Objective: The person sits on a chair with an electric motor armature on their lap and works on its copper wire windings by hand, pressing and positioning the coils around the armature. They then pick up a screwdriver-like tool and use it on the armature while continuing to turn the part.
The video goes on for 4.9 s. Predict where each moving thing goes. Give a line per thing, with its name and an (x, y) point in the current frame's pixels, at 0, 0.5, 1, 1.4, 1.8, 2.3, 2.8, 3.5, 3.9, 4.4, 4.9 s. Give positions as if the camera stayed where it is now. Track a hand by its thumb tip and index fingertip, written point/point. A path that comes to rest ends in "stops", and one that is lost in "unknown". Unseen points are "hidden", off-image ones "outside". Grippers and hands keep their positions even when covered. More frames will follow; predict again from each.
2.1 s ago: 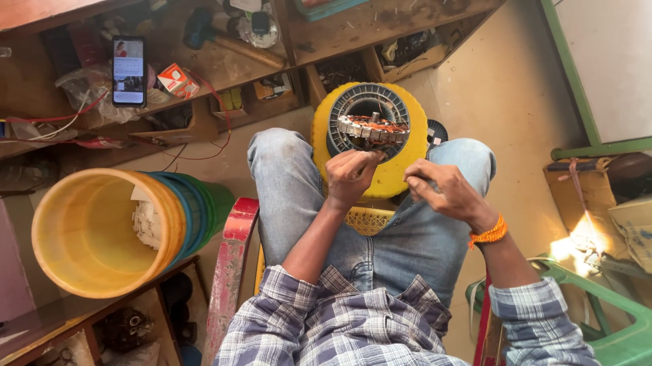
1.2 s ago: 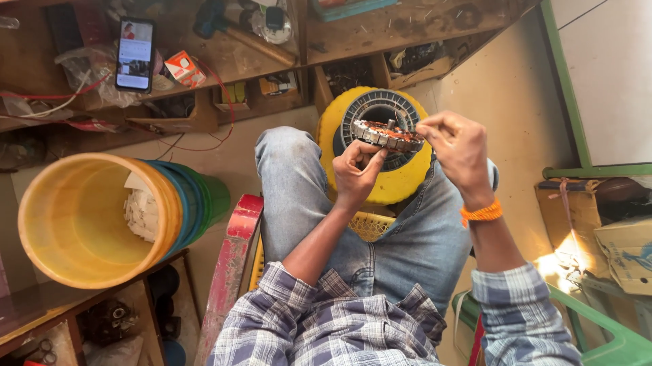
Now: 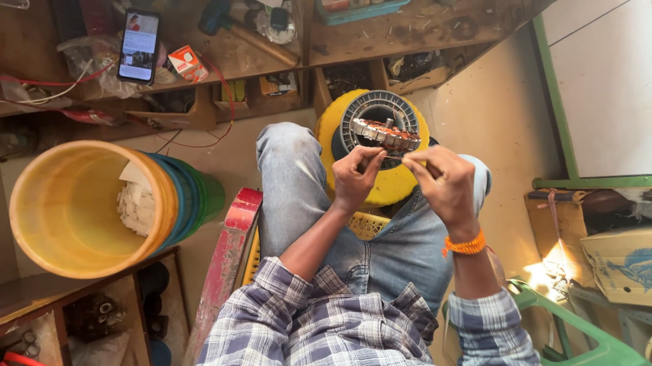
left hand: (384, 154)/(381, 150) (384, 150)/(380, 152) (385, 152)/(382, 152) (383, 150)/(381, 149) (382, 151)/(380, 150) (398, 165)/(394, 160) (382, 151)/(378, 153) (383, 150)/(380, 148) (398, 166)/(398, 160) (377, 149)/(373, 153) (379, 151)/(376, 152)
right hand: (408, 161)/(412, 158) (409, 127)/(410, 124) (405, 154)/(409, 155) (410, 146)/(415, 149) (396, 155)/(400, 158) (405, 178)/(408, 172) (391, 123)/(393, 121) (401, 156)/(406, 158) (402, 180)/(404, 180) (399, 122)/(401, 121) (406, 151)/(409, 150)

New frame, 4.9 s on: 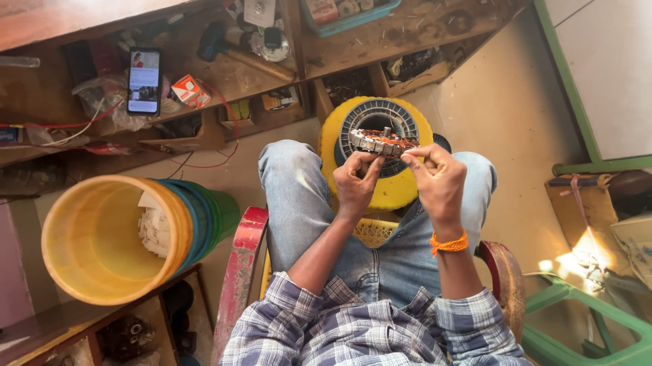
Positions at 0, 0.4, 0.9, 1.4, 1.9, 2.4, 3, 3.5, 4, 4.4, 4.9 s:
left hand: (380, 158)/(377, 159) (393, 170)/(395, 163) (382, 162)/(378, 163) (378, 159)/(376, 160) (375, 159)/(373, 159) (393, 173)/(399, 164) (376, 160)/(372, 163) (379, 158)/(376, 159) (378, 157)/(375, 159) (378, 152)/(375, 153) (360, 157)/(357, 157)
right hand: (406, 156)/(410, 155) (395, 177)/(399, 177) (401, 153)/(404, 150) (408, 139)/(410, 138) (400, 162)/(404, 160) (397, 182)/(398, 178) (388, 143)/(392, 141) (406, 143)/(408, 142) (396, 161)/(402, 164) (384, 167)/(387, 166) (373, 172)/(373, 168)

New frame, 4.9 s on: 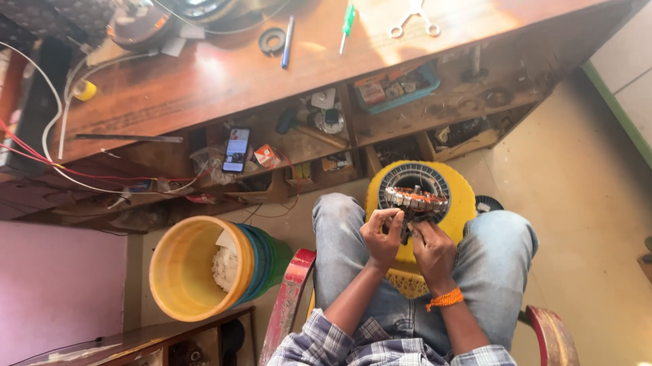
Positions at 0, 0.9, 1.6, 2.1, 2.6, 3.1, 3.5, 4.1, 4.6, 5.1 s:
blue and grey marker pen: (288, 43) (288, 43) (422, 240) (471, 325) (542, 278) (452, 232) (454, 229) (486, 252) (434, 226) (434, 225)
left hand: (400, 213)/(397, 212) (298, 45)/(276, 45) (395, 235)/(396, 219) (416, 315)/(432, 306) (356, 239)/(371, 224) (411, 223)/(414, 194) (419, 214)/(419, 197) (393, 203)/(392, 173) (389, 217)/(392, 181) (394, 223)/(399, 187)
right hand: (413, 227)/(412, 223) (450, 178)/(449, 183) (420, 251)/(416, 209) (432, 311)/(422, 299) (536, 276)/(542, 257) (429, 213)/(432, 207) (431, 214)/(434, 208) (460, 239)/(467, 231) (418, 222)/(412, 216) (416, 226)/(414, 223)

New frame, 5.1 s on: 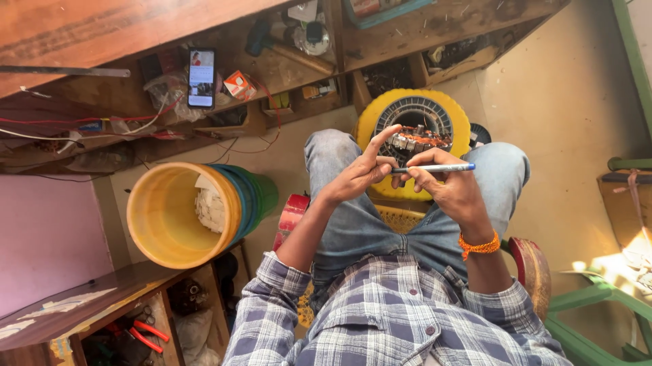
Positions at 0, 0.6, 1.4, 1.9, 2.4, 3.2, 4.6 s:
blue and grey marker pen: (432, 169) (428, 154) outside stops
green-handled screwdriver: outside outside outside outside (377, 33) (415, 160) (399, 157)
left hand: (391, 168)/(396, 128) (403, 158)/(417, 134) outside outside outside (408, 149)/(425, 127) (410, 150)/(421, 130)
right hand: (413, 171)/(411, 167) (409, 169)/(407, 164) (487, 185)/(486, 188) unknown

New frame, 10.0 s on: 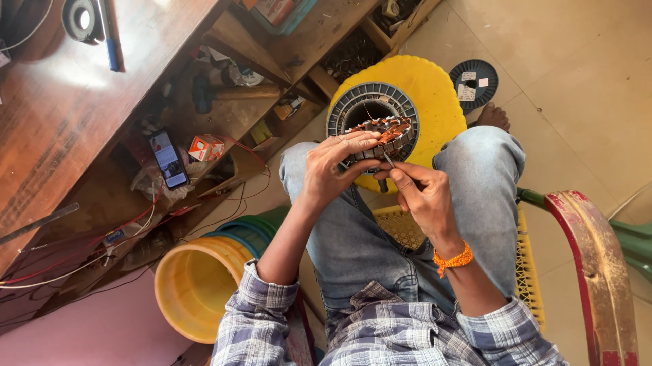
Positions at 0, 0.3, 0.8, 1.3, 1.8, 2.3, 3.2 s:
green-handled screwdriver: (392, 165) (390, 168) (392, 179) (396, 182) (394, 192) (394, 174) (385, 171)
left hand: (377, 164)/(373, 139) (376, 167)/(373, 143) (377, 175)/(373, 149) (379, 181)/(374, 155) (380, 176)/(375, 151) (376, 165)/(374, 143) (376, 161)/(373, 137)
right hand: (393, 170)/(383, 165) (392, 173)/(385, 168) (393, 182)/(380, 184) (396, 184)/(391, 178) (398, 198)/(386, 200) (403, 181)/(391, 166) (390, 179)/(382, 158)

